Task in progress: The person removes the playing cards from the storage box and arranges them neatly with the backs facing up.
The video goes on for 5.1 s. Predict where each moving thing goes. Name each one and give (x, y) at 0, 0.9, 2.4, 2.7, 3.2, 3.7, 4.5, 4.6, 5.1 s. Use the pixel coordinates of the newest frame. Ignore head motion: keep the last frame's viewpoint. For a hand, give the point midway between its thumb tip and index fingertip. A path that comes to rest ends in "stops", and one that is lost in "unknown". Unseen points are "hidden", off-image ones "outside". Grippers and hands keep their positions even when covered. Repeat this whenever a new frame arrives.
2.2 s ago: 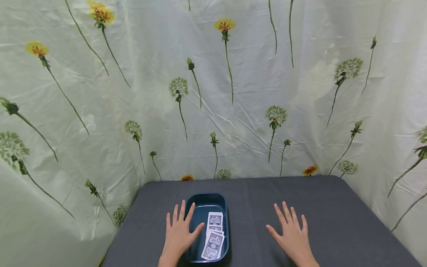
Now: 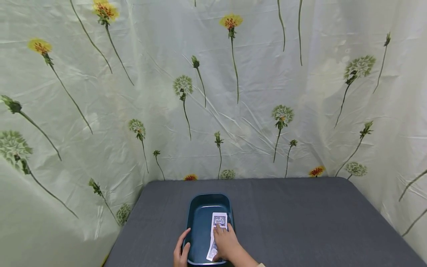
blue-backed playing card: (215, 248) (215, 248) (213, 246) (210, 242) (229, 202) (247, 224) stops
right hand: (211, 248) (211, 251) (206, 253) (203, 244) (224, 206) (244, 227) (232, 212) (224, 212) (212, 245)

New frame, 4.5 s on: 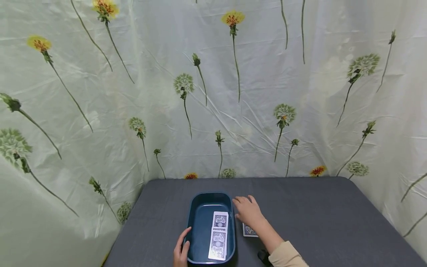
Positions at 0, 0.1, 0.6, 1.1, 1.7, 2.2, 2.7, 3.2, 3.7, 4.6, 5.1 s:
blue-backed playing card: (218, 244) (218, 244) (217, 244) (216, 245) (216, 246) (216, 245) (216, 246) (216, 246) (217, 246) (235, 214) (268, 223)
right hand: (232, 211) (224, 211) (213, 244) (214, 249) (213, 248) (214, 249) (214, 248) (212, 250) (211, 253) (232, 218) (267, 227)

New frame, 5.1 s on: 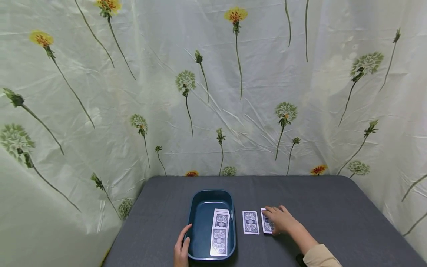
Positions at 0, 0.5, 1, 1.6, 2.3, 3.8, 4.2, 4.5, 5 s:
blue-backed playing card: (220, 242) (220, 242) (220, 242) (220, 242) (218, 242) (220, 242) (219, 220) (244, 205) (288, 220)
right hand: (267, 225) (269, 226) (259, 218) (213, 226) (215, 243) (211, 245) (213, 222) (239, 208) (285, 223)

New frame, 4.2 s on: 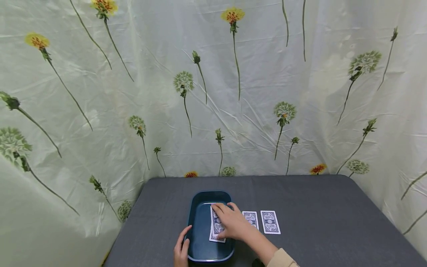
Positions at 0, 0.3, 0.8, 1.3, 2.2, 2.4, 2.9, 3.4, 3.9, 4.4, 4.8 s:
blue-backed playing card: (219, 221) (244, 206) (288, 220) (291, 223) stops
blue-backed playing card: (218, 230) (218, 230) (218, 230) (218, 230) (218, 230) (218, 230) (217, 229) (218, 238) stops
right hand: (213, 223) (238, 208) (285, 223) (288, 226) (254, 211) (234, 213) (211, 233) (212, 247) stops

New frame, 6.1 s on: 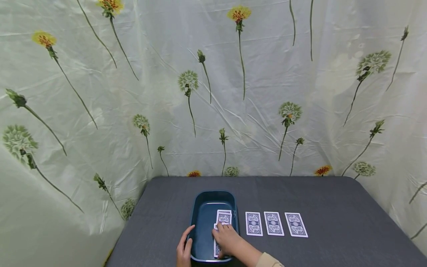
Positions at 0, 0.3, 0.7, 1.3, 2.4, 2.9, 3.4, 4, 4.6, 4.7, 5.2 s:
blue-backed playing card: (221, 241) (217, 233) (230, 216) (290, 209) (314, 224) stops
right hand: (214, 250) (208, 239) (223, 221) (285, 213) (311, 228) (282, 207) (233, 211) (215, 234) (215, 240) (214, 240) (216, 246)

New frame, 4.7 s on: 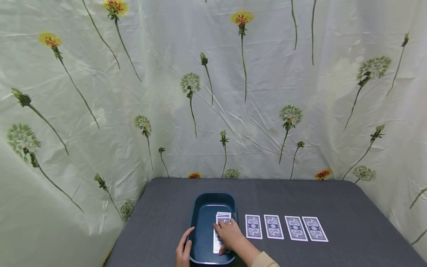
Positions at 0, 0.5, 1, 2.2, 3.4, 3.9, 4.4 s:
blue-backed playing card: (221, 240) (222, 241) (224, 243) (301, 203) hidden (334, 229) (334, 229)
right hand: (214, 243) (215, 248) (218, 250) (295, 207) unknown

